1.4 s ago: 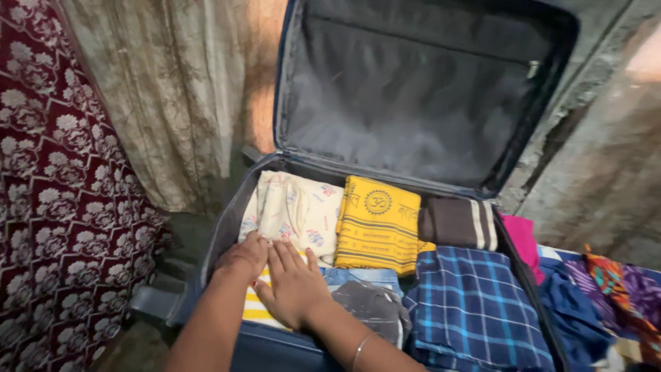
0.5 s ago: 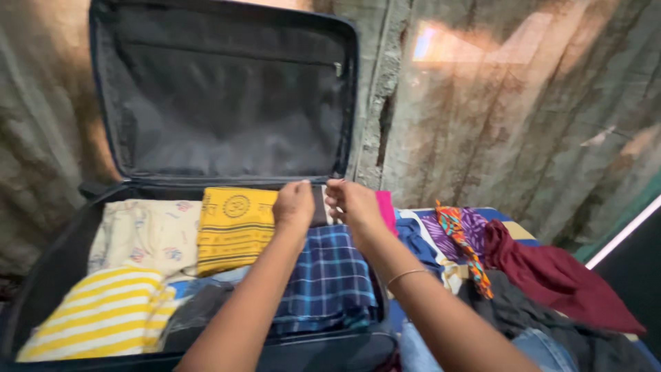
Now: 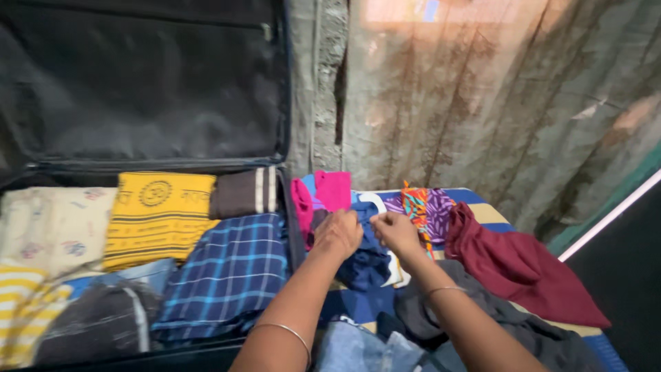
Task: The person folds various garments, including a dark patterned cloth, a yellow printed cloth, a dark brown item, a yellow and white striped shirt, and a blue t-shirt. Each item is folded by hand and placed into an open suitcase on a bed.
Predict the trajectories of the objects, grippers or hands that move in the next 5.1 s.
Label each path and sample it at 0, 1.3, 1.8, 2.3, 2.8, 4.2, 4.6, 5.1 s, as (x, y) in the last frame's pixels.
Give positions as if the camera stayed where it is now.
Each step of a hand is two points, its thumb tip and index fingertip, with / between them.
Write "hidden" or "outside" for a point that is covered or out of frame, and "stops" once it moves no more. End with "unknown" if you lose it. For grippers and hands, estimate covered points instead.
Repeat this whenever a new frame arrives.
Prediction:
blue t-shirt: (365, 253) (396, 146) (414, 152) (386, 191) (344, 184) (440, 218) (442, 187) (442, 233)
left hand: (358, 224)/(352, 222) (372, 81)/(385, 79) (306, 105)/(314, 102) (358, 114)/(383, 108) (290, 82)/(305, 72) (441, 146)/(422, 132) (431, 36)/(458, 44) (395, 150)/(372, 98)
right hand: (373, 221)/(372, 223) (379, 207)/(399, 176) (460, 116)/(449, 114) (411, 132)/(402, 119) (389, 172)/(387, 165) (482, 73)/(464, 43) (452, 145)/(426, 147) (451, 132)/(442, 105)

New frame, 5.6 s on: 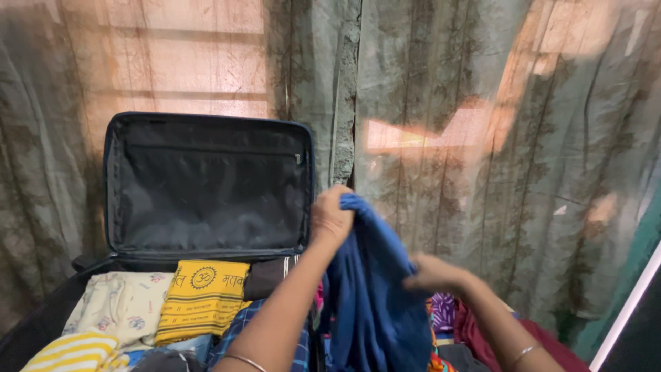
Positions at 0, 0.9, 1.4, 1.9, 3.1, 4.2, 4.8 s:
blue t-shirt: (374, 289) (408, 282) (402, 279) (402, 282) (343, 268) (397, 254) (351, 299)
left hand: (349, 208)/(353, 198) (343, 258)/(343, 245) (328, 206)/(323, 211) (335, 220)/(329, 223) (313, 186)/(324, 196) (336, 175)/(332, 189) (348, 230)/(343, 222)
right hand: (406, 280)/(395, 265) (481, 188)/(473, 193) (464, 189)/(454, 198) (478, 192)/(470, 203) (359, 266)/(359, 256) (460, 219)/(454, 212) (361, 236)/(354, 218)

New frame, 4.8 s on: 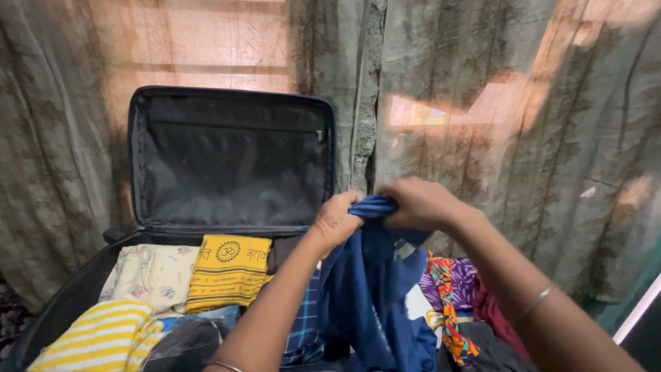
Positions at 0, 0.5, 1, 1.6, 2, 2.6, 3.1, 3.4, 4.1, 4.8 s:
blue t-shirt: (377, 284) (362, 272) (396, 251) (365, 267) (355, 280) (372, 299) (341, 294) (346, 272) (330, 291) (333, 260)
left hand: (374, 214)/(368, 205) (359, 193)/(358, 191) (330, 150)/(330, 154) (352, 188)/(351, 192) (370, 193)/(364, 198) (375, 245)/(384, 211) (362, 207)/(357, 199) (333, 191)/(330, 183) (341, 195)/(325, 193) (338, 199)/(326, 186)
right hand: (390, 219)/(381, 201) (364, 222)/(365, 190) (479, 214)/(475, 208) (402, 219)/(405, 214) (379, 235)/(385, 234) (376, 227)/(371, 219) (362, 273)/(363, 259) (415, 246)/(418, 239) (375, 256)/(370, 255) (435, 225)/(431, 214)

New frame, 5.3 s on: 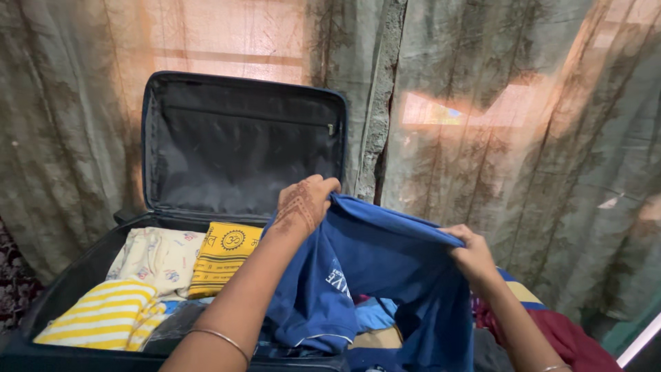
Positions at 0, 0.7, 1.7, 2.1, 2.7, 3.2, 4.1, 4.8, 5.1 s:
blue t-shirt: (356, 263) (336, 281) (361, 263) (379, 262) (414, 262) (388, 251) (397, 229) (392, 260) (404, 252)
left hand: (330, 201)/(335, 190) (317, 190)/(318, 180) (312, 173)/(313, 167) (422, 186)/(416, 171) (384, 202)/(408, 223) (366, 166)/(359, 180) (354, 156)/(342, 138) (361, 162)/(370, 152) (359, 183)/(359, 160)
right hand: (447, 254)/(434, 238) (383, 245)/(379, 246) (392, 245)/(385, 235) (410, 248)/(405, 232) (440, 168)/(424, 178) (433, 195)/(429, 196) (459, 180)/(454, 173) (461, 196)/(456, 202) (459, 195)/(458, 180)

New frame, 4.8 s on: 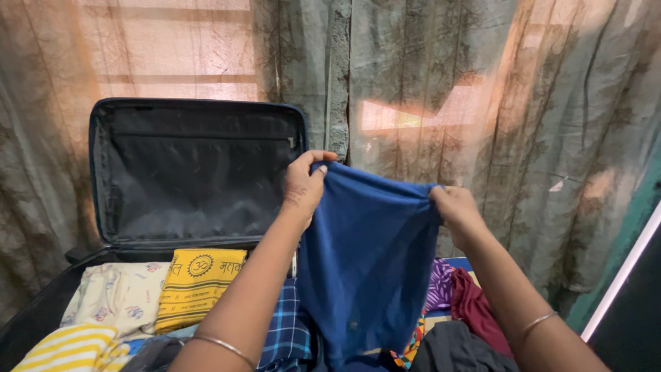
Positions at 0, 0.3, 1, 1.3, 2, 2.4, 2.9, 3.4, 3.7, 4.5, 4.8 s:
blue t-shirt: (368, 263) (378, 254) (365, 258) (359, 271) (356, 257) (379, 258) (379, 261) (366, 240) (366, 218) (351, 224) (350, 219)
left hand: (328, 169)/(335, 158) (328, 189)/(325, 167) (315, 172)/(305, 172) (335, 170)/(328, 172) (339, 165)/(330, 169) (367, 212)/(378, 222) (351, 197)/(365, 209) (355, 225)/(354, 205) (346, 205)/(330, 177) (355, 213)/(345, 187) (321, 199)/(323, 193)
right hand: (427, 193)/(424, 199) (425, 193)/(423, 178) (386, 181)/(375, 181) (358, 175)/(348, 170) (371, 184)/(365, 181) (385, 159)/(374, 168) (385, 203)/(376, 204) (378, 221)/(374, 206) (383, 202)/(399, 175) (357, 194)/(343, 170) (357, 205)/(328, 181)

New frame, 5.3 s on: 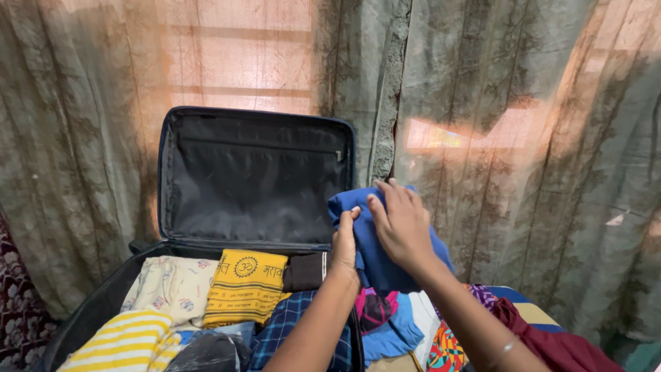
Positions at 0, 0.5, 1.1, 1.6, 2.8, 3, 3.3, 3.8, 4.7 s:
blue t-shirt: (384, 240) (399, 247) (388, 241) (346, 259) (177, 294) (175, 292) (176, 287) (176, 293) (171, 294)
left hand: (354, 210)/(369, 213) (364, 215)/(384, 231) (370, 224)/(369, 226) (320, 235)/(326, 247) (162, 287)/(147, 275) (153, 287)/(145, 272) (169, 280)/(160, 266) (176, 291)/(170, 270) (175, 318)/(152, 304)
right hand: (376, 202)/(383, 186) (422, 216)/(411, 226) (443, 203)/(437, 216) (369, 227)/(358, 242) (177, 295)/(198, 276) (179, 293)/(198, 266) (178, 279)/(193, 252) (177, 287)/(187, 262) (179, 325)/(188, 305)

